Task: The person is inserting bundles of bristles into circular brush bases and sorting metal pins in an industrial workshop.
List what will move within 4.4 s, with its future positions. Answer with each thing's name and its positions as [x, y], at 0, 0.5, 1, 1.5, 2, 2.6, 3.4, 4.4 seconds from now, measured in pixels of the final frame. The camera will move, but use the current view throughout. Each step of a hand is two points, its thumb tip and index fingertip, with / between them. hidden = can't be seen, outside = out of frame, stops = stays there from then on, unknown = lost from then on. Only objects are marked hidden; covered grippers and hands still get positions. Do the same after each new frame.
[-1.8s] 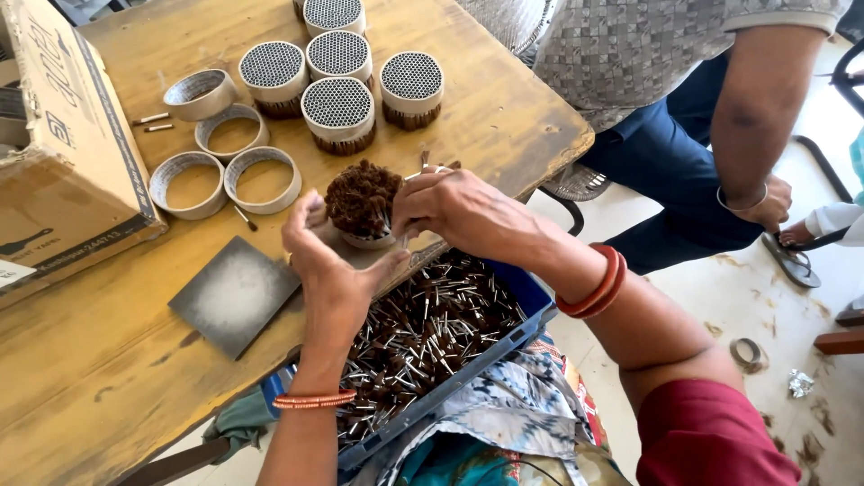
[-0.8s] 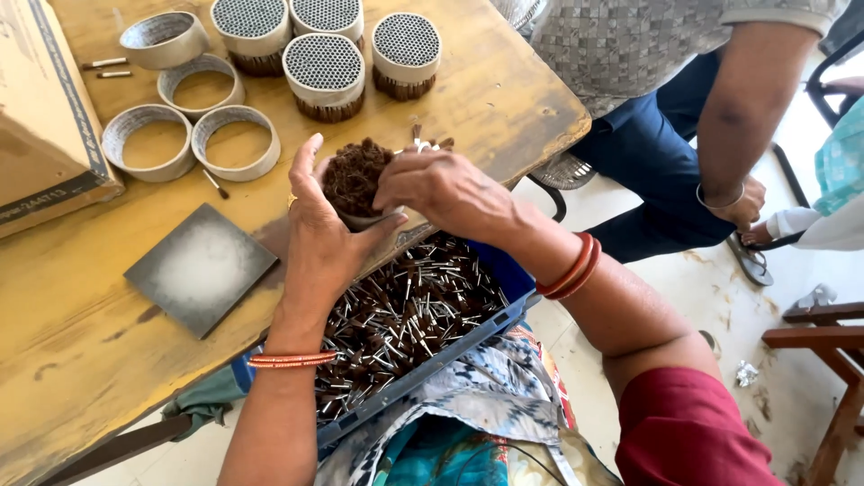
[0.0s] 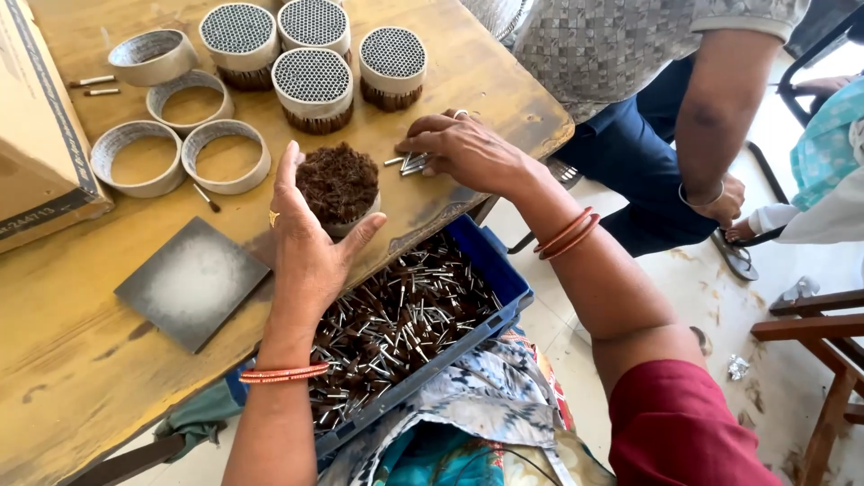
ring holder packed with brown bristle tips: [339, 189] [344, 185] [344, 185] [352, 192] [349, 190] [347, 211] [351, 201] [338, 200]
small bunch of metal-ferruled bristle tips: [410, 162] [386, 190] [367, 205] hidden hidden hidden hidden hidden
left hand: [386, 222]/[284, 146] [374, 220]/[322, 169] [353, 216]/[341, 202] [391, 227]/[301, 138] [398, 231]/[290, 138] [384, 226]/[292, 152] [371, 177]/[359, 173] [288, 155]/[315, 155]
right hand: [434, 170]/[394, 139] [410, 195]/[404, 180] [383, 192]/[373, 180] [386, 209]/[372, 201] [385, 209]/[371, 205] [352, 270]/[325, 150] [422, 164]/[416, 131] [344, 270]/[330, 239]

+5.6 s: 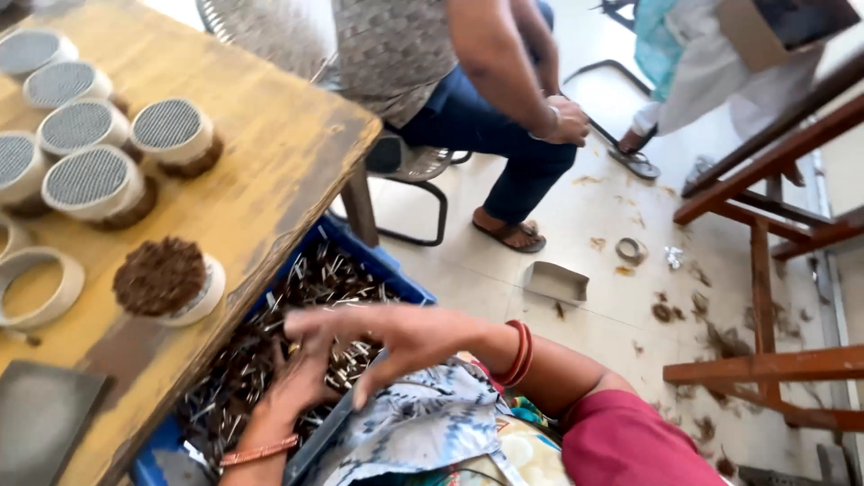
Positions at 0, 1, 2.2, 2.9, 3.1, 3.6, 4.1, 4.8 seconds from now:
handful of metal-ferruled bristle tips: hidden hidden [253, 316] [249, 310] [270, 307] [251, 316] [255, 319] [266, 313]
left hand: [343, 401]/[334, 317] [330, 352]/[308, 319] [262, 311]/[286, 305] [252, 307]/[269, 291] [298, 314]/[296, 313] [266, 307]/[273, 292] [257, 302]/[273, 301] [297, 313]/[295, 303]
right hand: [379, 382]/[323, 312] [295, 348]/[283, 320] [273, 349]/[258, 334] [274, 347]/[255, 340] [268, 321]/[252, 296] [273, 360]/[254, 331] [290, 365]/[253, 354] [269, 328]/[251, 293]

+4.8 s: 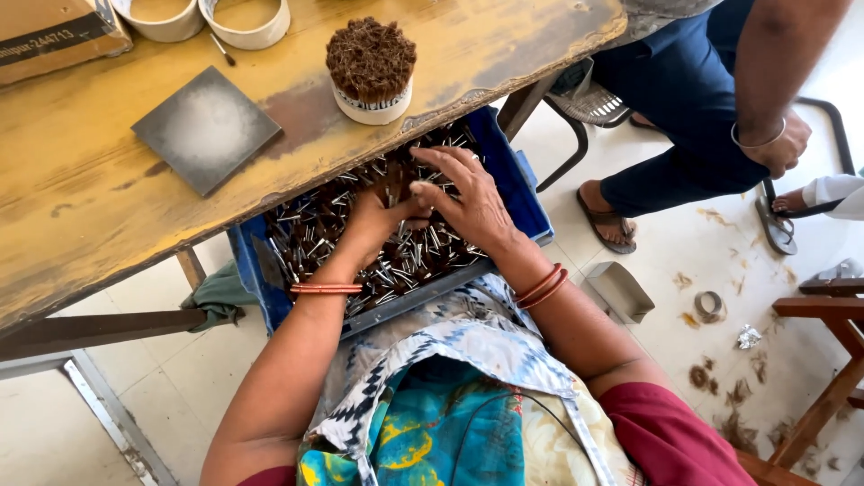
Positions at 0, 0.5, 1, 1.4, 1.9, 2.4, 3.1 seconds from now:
left hand: [418, 198]/[417, 188] [403, 193]/[404, 180] [403, 188]/[409, 174] [403, 197]/[416, 188] [415, 189]/[423, 183] [411, 196]/[417, 185] [392, 179]/[396, 175]
right hand: [412, 196]/[411, 155] [414, 214]/[397, 197] [396, 237]/[387, 173] [411, 224]/[388, 200] [424, 193]/[417, 175] [403, 209]/[399, 181] [421, 220]/[409, 205]

